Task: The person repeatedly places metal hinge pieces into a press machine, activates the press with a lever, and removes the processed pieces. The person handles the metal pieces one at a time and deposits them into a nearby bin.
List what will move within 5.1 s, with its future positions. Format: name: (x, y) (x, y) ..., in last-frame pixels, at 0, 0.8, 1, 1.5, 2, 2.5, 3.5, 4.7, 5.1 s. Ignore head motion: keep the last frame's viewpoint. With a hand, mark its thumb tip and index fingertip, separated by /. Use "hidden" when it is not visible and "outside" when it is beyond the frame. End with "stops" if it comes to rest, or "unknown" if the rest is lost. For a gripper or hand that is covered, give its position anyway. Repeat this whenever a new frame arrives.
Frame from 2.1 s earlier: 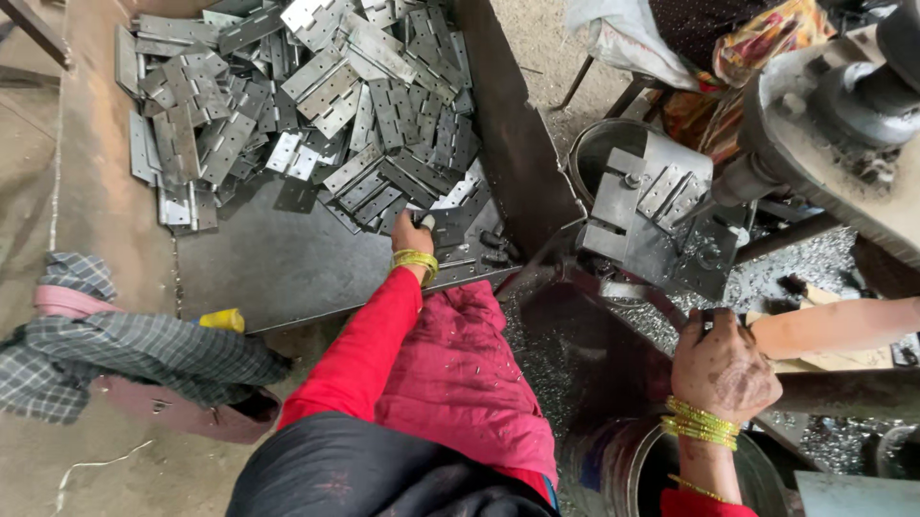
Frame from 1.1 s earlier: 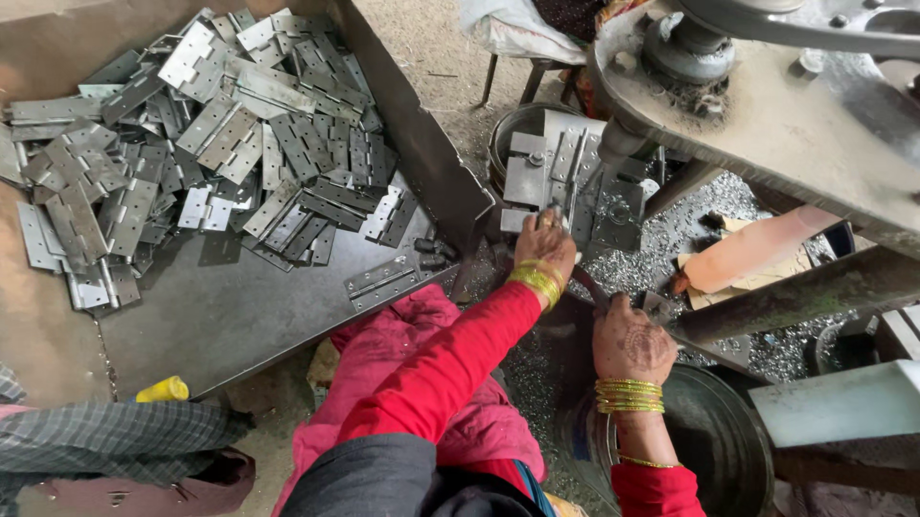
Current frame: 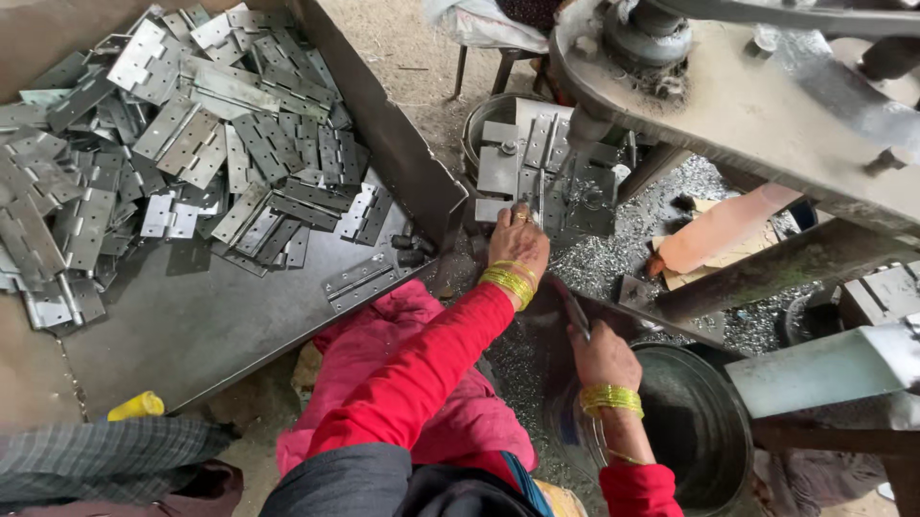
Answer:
press lever handle: (575, 312) (569, 325) (572, 316) (571, 310) (569, 309) (570, 304) (569, 305) (563, 331) (566, 330)
steel hinge: (546, 144) (546, 144) (546, 144) (546, 144) (546, 144) (546, 144) (546, 144) (546, 144) (554, 125)
steel hinge: (539, 201) (537, 198) (539, 199) (540, 195) (539, 193) (540, 192) (545, 188) (544, 195) (540, 179)
left hand: (537, 241)/(529, 241) (541, 242)/(535, 233) (536, 239)/(532, 238) (539, 235)/(533, 237) (537, 234)/(530, 235) (535, 233)/(530, 231) (538, 231)/(532, 231) (542, 245)/(534, 248) (539, 225)/(523, 223)
right hand: (573, 326)/(593, 337) (568, 344)/(586, 356) (569, 331)/(589, 340) (569, 329)/(588, 333) (564, 330)/(587, 333) (562, 324)/(589, 327) (562, 326)/(590, 328) (557, 348)/(575, 351) (565, 339)/(585, 343)

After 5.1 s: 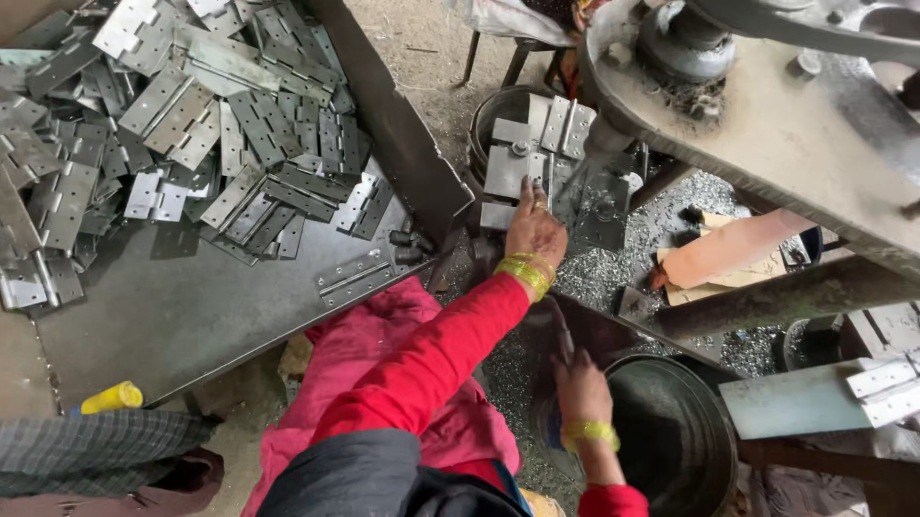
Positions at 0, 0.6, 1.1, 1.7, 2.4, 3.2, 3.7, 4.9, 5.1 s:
press lever handle: (563, 339) (564, 335) (563, 336) (576, 321) (573, 292) (577, 292) (572, 297) (565, 338) (576, 317)
steel hinge: (549, 182) (546, 171) (557, 168) (560, 153) (552, 188) (543, 220) (549, 206) (554, 167) (557, 159)
left hand: (544, 231)/(527, 227) (538, 232)/(529, 236) (542, 205)/(545, 184) (539, 196)/(538, 180) (535, 236)/(538, 205) (548, 243)/(541, 213) (548, 220)/(546, 195) (547, 205)/(539, 188) (548, 193)/(538, 182)
right hand: (561, 348)/(581, 353) (549, 356)/(567, 360) (552, 357)/(568, 361) (570, 337)/(591, 339) (590, 292)/(621, 282) (601, 279)/(620, 278) (574, 318)/(600, 321) (553, 353)/(571, 357) (570, 340)/(590, 342)

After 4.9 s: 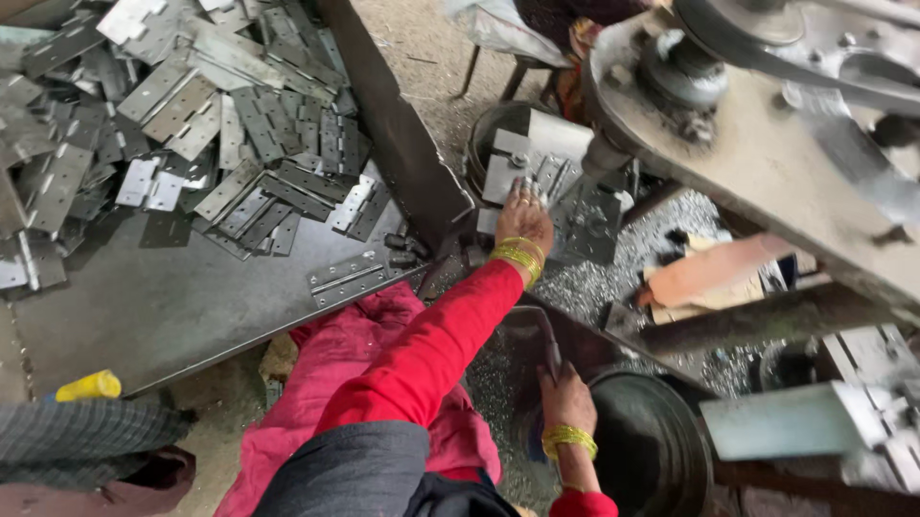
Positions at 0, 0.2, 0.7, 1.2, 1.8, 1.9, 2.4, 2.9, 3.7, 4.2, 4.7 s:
press lever handle: (552, 349) (564, 330) (558, 343) (585, 300) (571, 287) (569, 287) (560, 289) (561, 299) (551, 348) stops
steel hinge: (551, 181) (554, 174) (536, 170) (555, 168) (555, 168) (555, 168) (555, 168) (555, 168) (555, 168) (555, 168) (560, 143)
steel hinge: (358, 207) (358, 207) (358, 207) (358, 207) (344, 226) (323, 234) (521, 214) (538, 215) (538, 214) (540, 210) (544, 196)
left hand: (541, 218)/(534, 201) (542, 206)/(533, 195) (547, 203)/(541, 182) (352, 238)/(344, 222) (343, 239)/(332, 235) (327, 233)/(304, 225) (502, 248)/(502, 241) (533, 258)/(534, 242) (537, 258)/(536, 238) (539, 260)/(535, 253) (542, 239)/(535, 241)
right hand: (539, 363)/(556, 369) (557, 351)/(576, 355) (547, 366)/(564, 372) (607, 282)/(629, 285) (589, 282)/(616, 277) (586, 284)/(609, 280) (575, 297)/(596, 299) (567, 310)/(589, 309) (546, 359)/(567, 362) stops

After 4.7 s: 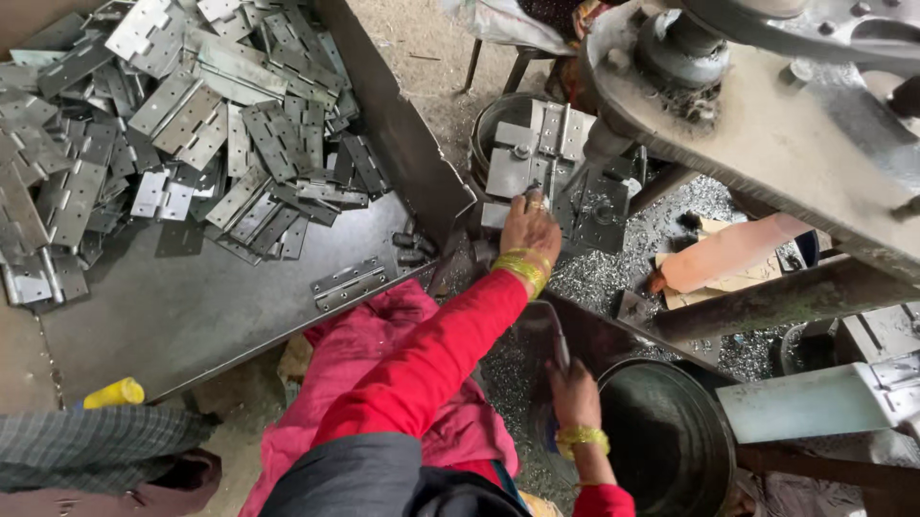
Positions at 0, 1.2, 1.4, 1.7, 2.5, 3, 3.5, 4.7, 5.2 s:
press lever handle: (559, 345) (559, 341) (569, 324) (561, 339) (584, 306) (580, 302) (576, 294) (564, 331) (569, 314)
steel hinge: (549, 187) (556, 161) (558, 157) (560, 155) (599, 189) (574, 251) (552, 216) (550, 200) (548, 196)
left hand: (549, 230)/(542, 232) (547, 205)/(550, 184) (545, 195)/(545, 181) (543, 195)/(543, 179) (599, 229)/(606, 217) (535, 259)/(550, 239) (552, 261)/(554, 238) (549, 243)/(544, 239) (548, 234)/(539, 232)
right hand: (556, 352)/(575, 356) (554, 357)/(575, 355) (560, 352)/(580, 354) (555, 355)/(573, 362) (606, 284)/(617, 288) (609, 280)/(616, 287) (605, 281)/(613, 285) (559, 347)/(575, 349) (567, 336)/(586, 328)

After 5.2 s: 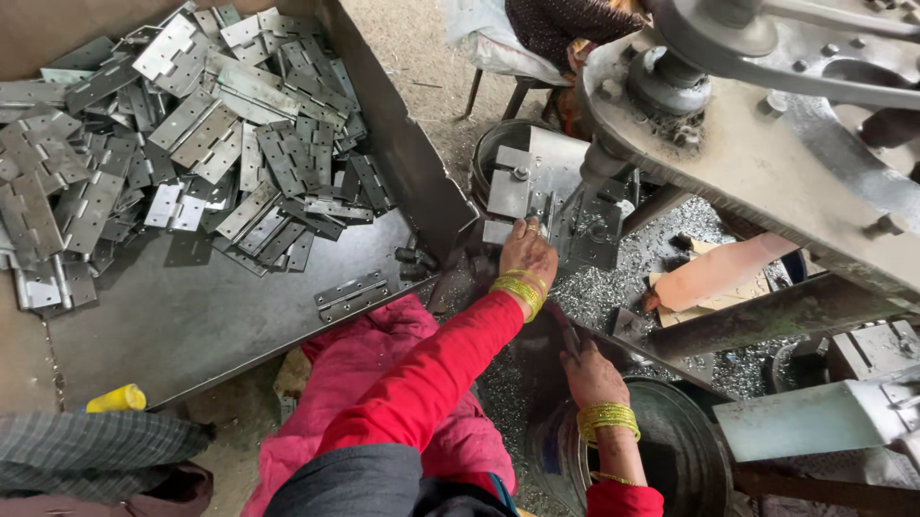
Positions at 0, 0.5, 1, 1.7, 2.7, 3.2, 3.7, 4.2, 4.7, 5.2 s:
press lever handle: (566, 330) (565, 334) (570, 330) (563, 346) (584, 304) (589, 291) (570, 289) (571, 304) (573, 316) (575, 322)
steel hinge: (546, 215) (548, 228) (547, 209) (556, 190) (554, 180) stops
steel hinge: (287, 158) (287, 158) (287, 158) (287, 158) (287, 158) (291, 162) (341, 277) (551, 224) (543, 221) (544, 221)
left hand: (545, 252)/(537, 250) (542, 263)/(534, 260) (549, 246)/(541, 245) (547, 234)/(541, 229) (350, 264)/(342, 262) (356, 209)/(356, 204) (337, 263)/(340, 261) (549, 233)/(548, 218) (550, 249)/(542, 244) (546, 258)/(530, 261)
right hand: (564, 351)/(583, 344) (559, 360)/(576, 358) (563, 352)/(584, 354) (559, 366)/(578, 372) (607, 317)/(622, 316) (630, 301)/(629, 302) (590, 303)/(603, 307) (576, 318)/(597, 314) (565, 341)/(589, 332) (571, 347)/(590, 347)

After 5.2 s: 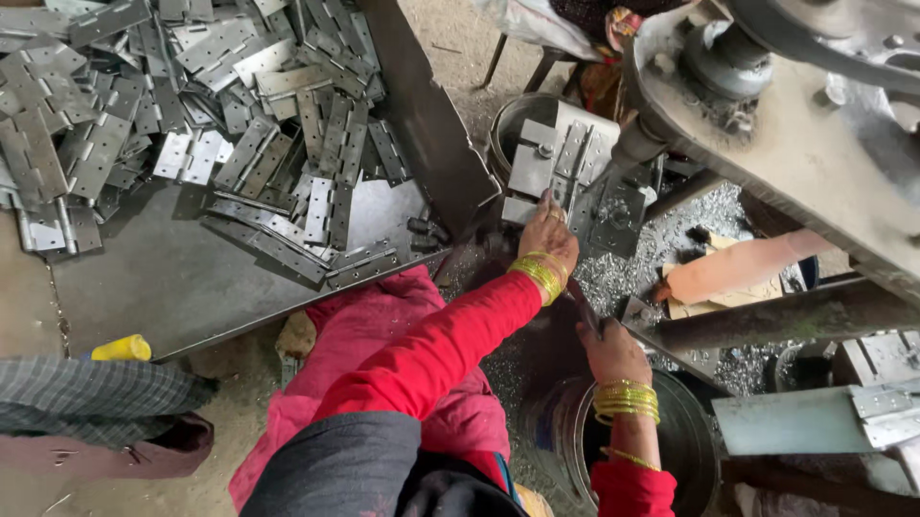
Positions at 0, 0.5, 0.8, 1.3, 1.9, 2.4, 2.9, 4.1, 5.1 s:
press lever handle: (584, 307) (583, 309) (572, 332) (569, 336) (575, 327) (588, 294) (582, 286) (576, 326) (567, 334)
steel hinge: (582, 152) (586, 138) (588, 128) hidden hidden hidden hidden hidden hidden
steel hinge: (565, 203) (569, 186) (569, 182) (581, 172) (586, 156) (620, 209) (566, 221) (568, 203) (568, 187)
left hand: (560, 240)/(544, 242) (550, 200)/(544, 196) (565, 219)/(557, 210) (563, 205)/(560, 186) (567, 192)/(564, 181) (594, 234)/(602, 214) (549, 250)/(555, 225) (559, 238)/(552, 225) (544, 187)/(550, 180)
right hand: (578, 332)/(596, 334) (578, 333)/(598, 345) (562, 350)/(581, 355) (563, 351)/(580, 356) (567, 346)/(587, 347) (616, 280)/(640, 279) (602, 284)/(625, 288) (569, 338)/(587, 341) (559, 349)/(575, 355)

